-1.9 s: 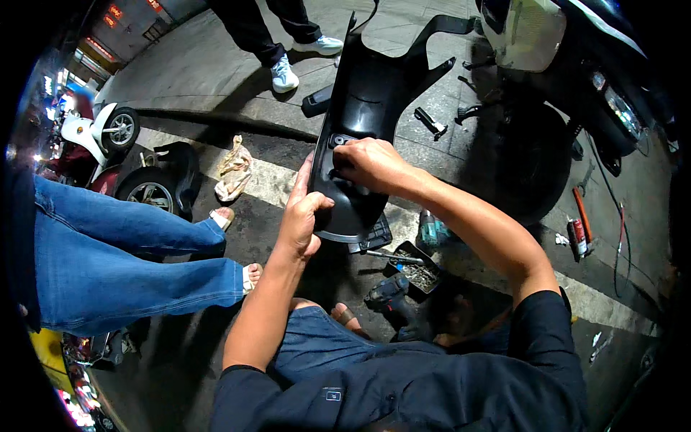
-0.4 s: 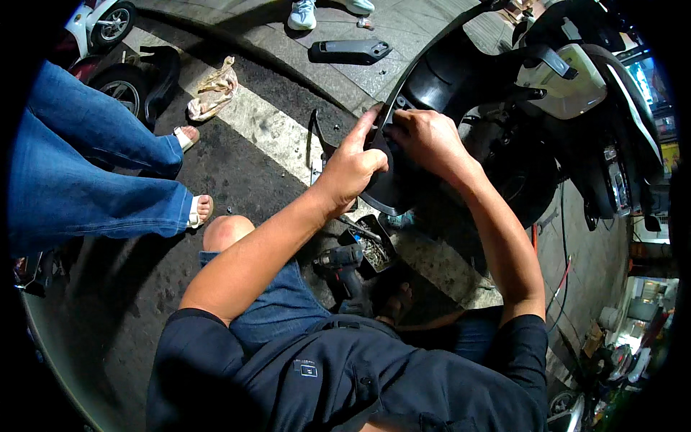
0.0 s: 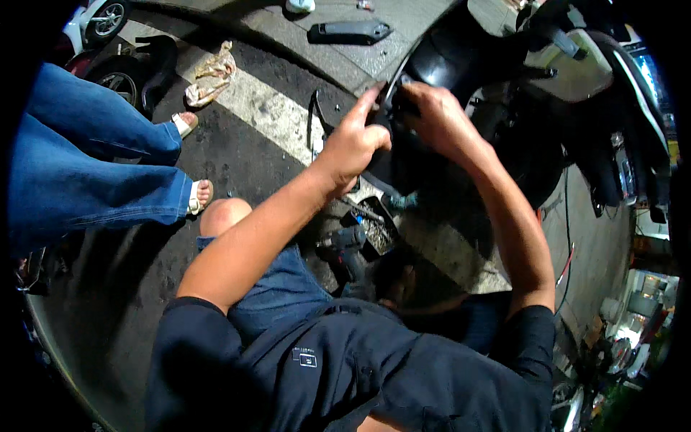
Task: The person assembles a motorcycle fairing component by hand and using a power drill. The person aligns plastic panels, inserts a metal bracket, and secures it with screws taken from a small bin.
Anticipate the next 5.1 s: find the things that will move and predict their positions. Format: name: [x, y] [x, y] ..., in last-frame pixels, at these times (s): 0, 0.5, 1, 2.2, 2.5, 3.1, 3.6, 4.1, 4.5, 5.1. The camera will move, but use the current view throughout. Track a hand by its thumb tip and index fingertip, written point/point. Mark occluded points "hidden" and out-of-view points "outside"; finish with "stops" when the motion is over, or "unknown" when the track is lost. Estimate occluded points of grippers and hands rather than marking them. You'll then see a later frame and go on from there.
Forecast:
black plastic fender panel: [437, 86] [402, 118] [401, 120] [418, 98] [419, 97] [395, 132] [376, 172] [349, 194] [354, 200] [351, 203]
left hand: [386, 140]/[386, 93] [374, 129]/[377, 81] [369, 128]/[378, 87] [371, 139]/[378, 98] [353, 141]/[360, 114] [325, 172]/[325, 140] [333, 186]/[337, 173] [330, 212]/[332, 219] [336, 215]/[332, 216] [323, 222]/[319, 214]
right hand: [405, 115]/[404, 100] [390, 100]/[393, 93] [401, 106]/[398, 97] [380, 107]/[381, 94] [379, 131]/[373, 115] [341, 157]/[347, 144] [328, 187]/[332, 183] [321, 229]/[325, 228] [328, 233]/[333, 232] [328, 237]/[329, 237]

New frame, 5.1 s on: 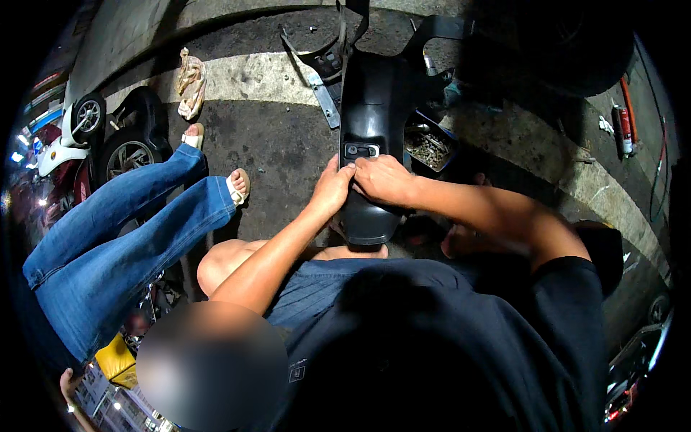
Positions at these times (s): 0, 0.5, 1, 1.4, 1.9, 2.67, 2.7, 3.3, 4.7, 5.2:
black plastic fender panel: [375, 130] [375, 128] [377, 130] [373, 128] [375, 130] [311, 88] [312, 87] [296, 101] [322, 98] [323, 99]
left hand: [349, 165]/[347, 154] [351, 158]/[345, 153] [353, 158]/[343, 150] [346, 156]/[337, 151] [348, 158]/[343, 153] [317, 136]/[322, 121] [317, 138]/[323, 123] [267, 118]/[290, 118] [308, 129]/[327, 124] [311, 135]/[326, 126]
right hand: [359, 181]/[364, 177] [358, 180]/[363, 172] [356, 177]/[361, 169] [357, 179]/[363, 172] [358, 179]/[366, 174] [365, 76]/[355, 88] [359, 75]/[342, 90] [350, 117]/[336, 108] [362, 126]/[368, 112] [362, 127]/[371, 110]

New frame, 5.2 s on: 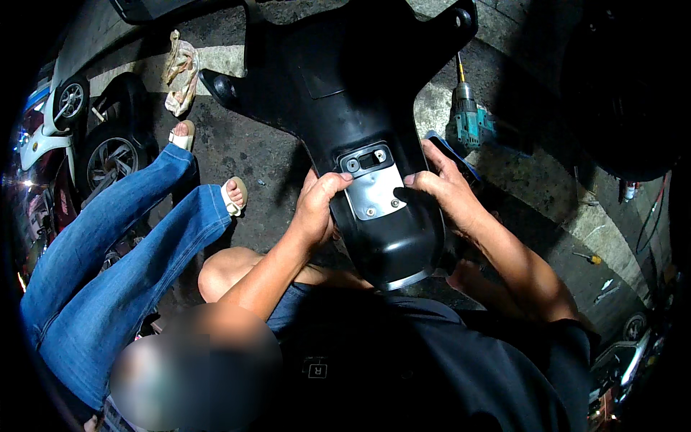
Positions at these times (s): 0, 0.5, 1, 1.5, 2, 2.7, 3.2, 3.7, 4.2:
black plastic fender panel: [358, 130] [361, 131] [382, 183] [187, 411] [267, 218] [282, 195] [277, 201] [267, 231] [267, 231]
metal socket extension rod: hidden hidden hidden [401, 190] [401, 190] [490, 157] [519, 193] stops
left hand: [343, 176]/[358, 162] [346, 182]/[354, 160] [278, 138]/[289, 134] [158, 187]/[174, 173] [257, 156]/[270, 149] [265, 148]/[269, 146] [253, 152]/[252, 147] [236, 165]/[231, 155] [233, 165]/[231, 145]
right hand: [408, 179]/[409, 148] [410, 183]/[406, 151] [384, 154]/[378, 122] [422, 90]/[430, 78] [499, 166]/[506, 159] [498, 165]/[505, 151] [431, 159]/[426, 151] [430, 152]/[432, 143] [427, 156]/[430, 147]

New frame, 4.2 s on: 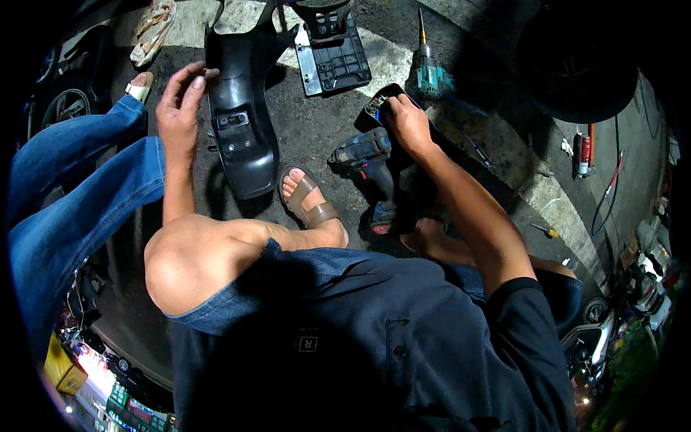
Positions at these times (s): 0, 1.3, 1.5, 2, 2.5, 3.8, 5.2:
teal cordless drill: [430, 78] [430, 78] [430, 78] [424, 77] [472, 18] [417, 87] [584, 129]
small metal screw: hidden [337, 72] [331, 66] [211, 51] [184, 25] [226, 21] hidden
left hand: [199, 80]/[200, 64] [328, 67]/[336, 68] [323, 64]/[329, 60] [199, 57]/[209, 46] [173, 36]/[182, 25] [220, 26]/[234, 14] [403, 134]/[411, 120]
right hand: [388, 114]/[392, 105] [346, 80]/[353, 70] [336, 71]/[344, 66] [454, 106]/[451, 74] [462, 59]/[465, 37] [393, 116]/[395, 83] [570, 149]/[564, 128]

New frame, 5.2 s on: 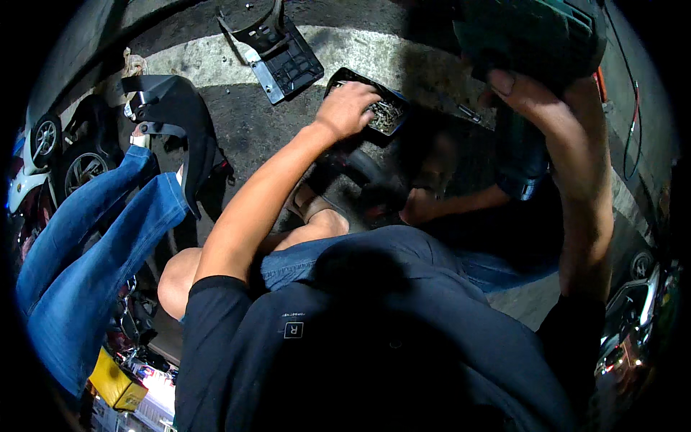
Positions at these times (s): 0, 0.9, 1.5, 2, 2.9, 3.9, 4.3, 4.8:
black plastic fender panel: [186, 130] [186, 130] [186, 130] [186, 130] [186, 130] [194, 122] [221, 124] [242, 123]
teal cordless drill: [529, 43] [514, 50] [517, 56] [500, 33] [488, 14] outside [416, 35] [350, 82]
small metal screw: hidden hidden hidden [356, 75] [140, 60] [213, 39] [240, 56] [220, 138]
left hand: [372, 114]/[377, 98] [367, 112]/[370, 104] [375, 112]/[368, 105] [356, 81]/[348, 75] [136, 71]/[141, 50] [187, 147]/[178, 148] [213, 136]/[214, 136] [231, 135]/[236, 132]
right hand: [500, 75]/[493, 51] [482, 78]/[473, 36] [488, 81]/[480, 30] [494, 82]/[492, 44] [476, 86]/[454, 32] [431, 49]/[397, 40] [398, 82]/[386, 78] [337, 119]/[342, 117]

